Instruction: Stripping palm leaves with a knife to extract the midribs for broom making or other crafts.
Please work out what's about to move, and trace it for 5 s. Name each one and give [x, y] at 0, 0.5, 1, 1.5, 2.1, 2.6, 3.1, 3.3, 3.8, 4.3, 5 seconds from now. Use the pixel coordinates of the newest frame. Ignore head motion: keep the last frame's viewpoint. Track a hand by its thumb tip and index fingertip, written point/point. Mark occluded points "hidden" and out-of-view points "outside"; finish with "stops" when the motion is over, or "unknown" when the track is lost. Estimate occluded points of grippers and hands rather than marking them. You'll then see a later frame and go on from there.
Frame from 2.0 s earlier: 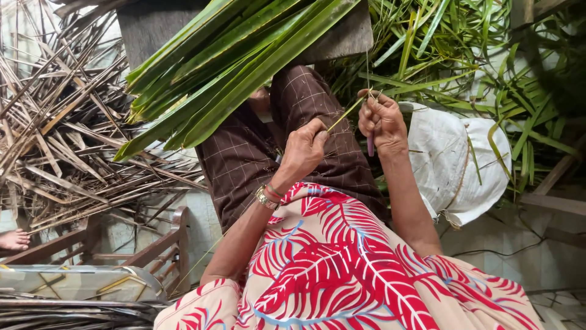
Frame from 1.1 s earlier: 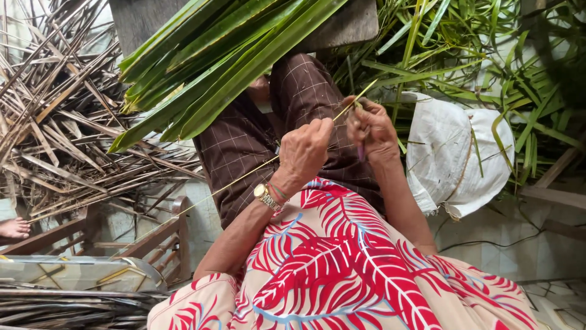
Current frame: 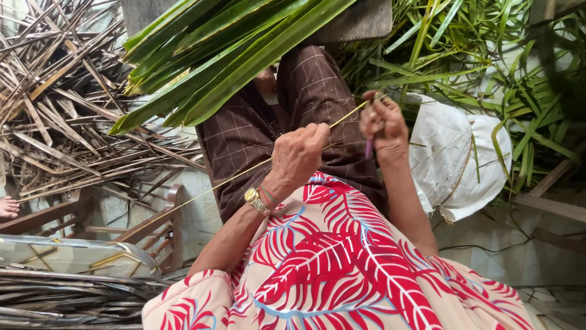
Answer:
purple-handled knife: [371, 126] [399, 121] [407, 127] [404, 127] [372, 117] [313, 131] [313, 136] [313, 134] [379, 91] [466, 128] hidden
green palm leaflet with midrib: hidden hidden hidden hidden [305, 29] [350, 51] [352, 45] [350, 44] [384, 69] [330, 49] [407, 55]
left hand: [315, 134]/[321, 137] [190, 129]/[188, 123] [153, 163]/[143, 156] [188, 151]/[182, 146] [225, 103]/[220, 94] [265, 117]/[260, 107] [276, 117]/[272, 117] [278, 115]/[272, 115] [275, 121]/[264, 132] [196, 89]/[196, 99] [354, 95]/[355, 98]
right hand: [376, 100]/[370, 93] [403, 106]/[399, 102] [411, 110]/[406, 108] [405, 112]/[402, 110] [367, 109]/[366, 103] [315, 137]/[313, 131] [314, 142]/[310, 139] [313, 139]/[311, 136] [378, 81]/[378, 82] [472, 113]/[469, 113] [371, 89]/[366, 88]

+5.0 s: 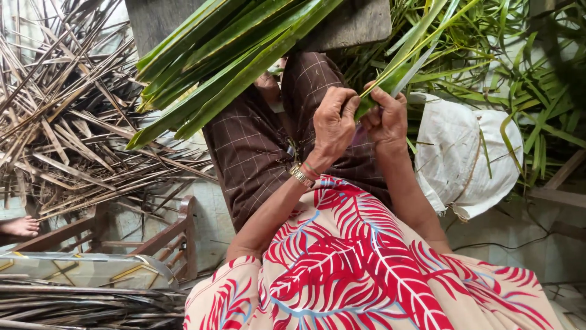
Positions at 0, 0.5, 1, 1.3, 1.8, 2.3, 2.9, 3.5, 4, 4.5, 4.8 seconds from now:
purple-handled knife: hidden hidden [402, 120] [365, 137] [362, 139] [356, 133] [370, 108] [385, 81] [397, 67] [447, 46] [441, 58]
green palm leaflet with midrib: [407, 50] [421, 36] [383, 37] [390, 47] [386, 47] [378, 44] [380, 56] [367, 73] [340, 87] [275, 78] [307, 70]
left hand: [357, 95]/[358, 98] [376, 95]/[380, 91] [339, 98]/[344, 103] [347, 108]/[352, 114] [341, 109]/[347, 115] [337, 105]/[343, 110] [334, 128]/[337, 133] [280, 164]/[280, 172] [223, 185]/[226, 193] [159, 206]/[165, 207] [221, 167]/[223, 167]
right hand: [374, 87]/[369, 87] [432, 42]/[442, 45] [394, 98]/[391, 89] [357, 124]/[354, 105] [355, 125]/[354, 108] [350, 118]/[350, 106] [371, 82]/[371, 73] [395, 49]/[392, 43] [410, 34]/[404, 30] [474, 12]/[466, 13] [441, 48]/[443, 39]

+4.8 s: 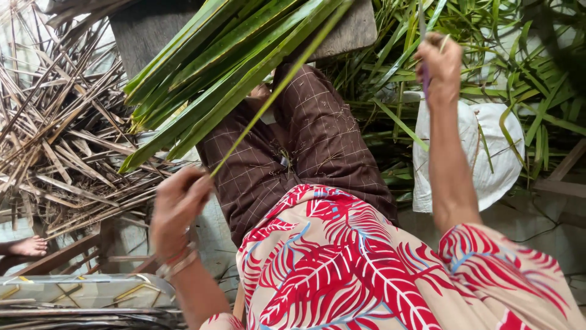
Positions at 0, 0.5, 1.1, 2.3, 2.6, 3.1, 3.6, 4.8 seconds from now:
purple-handled knife: [424, 53] [347, 130] [352, 132] [385, 78] [398, 62] [424, 39] [370, 82] [426, 45]
green palm leaflet with midrib: [288, 78] [379, 58] [380, 49] [342, 96] [319, 105] [264, 97] [310, 114] [304, 114]
left hand: [212, 180]/[214, 179] [332, 114]/[335, 116] [335, 121]/[339, 125] [237, 200]/[238, 202] [199, 211]/[201, 215] [157, 228]/[159, 229] [205, 210]/[208, 211] [172, 226]/[175, 228]
right hand: [423, 43]/[424, 34] [343, 130]/[341, 110] [353, 108]/[350, 96] [396, 48]/[389, 42] [412, 32]/[405, 26] [442, 13]/[434, 10] [364, 62]/[357, 48] [426, 15]/[421, 12]

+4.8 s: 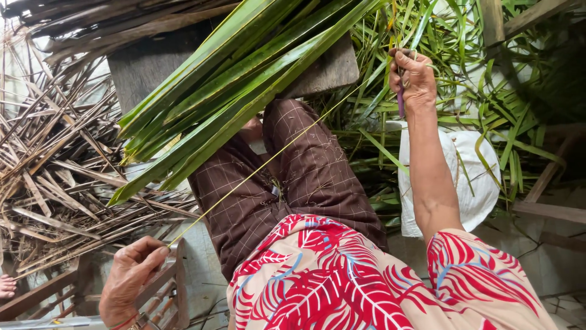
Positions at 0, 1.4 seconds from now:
purple-handled knife: [400, 78] [402, 115]
green palm leaflet with midrib: [293, 140] [195, 107]
left hand: [165, 252]/[168, 255] [262, 148]/[257, 143]
right hand: [398, 53]/[393, 51] [389, 113]/[396, 117]

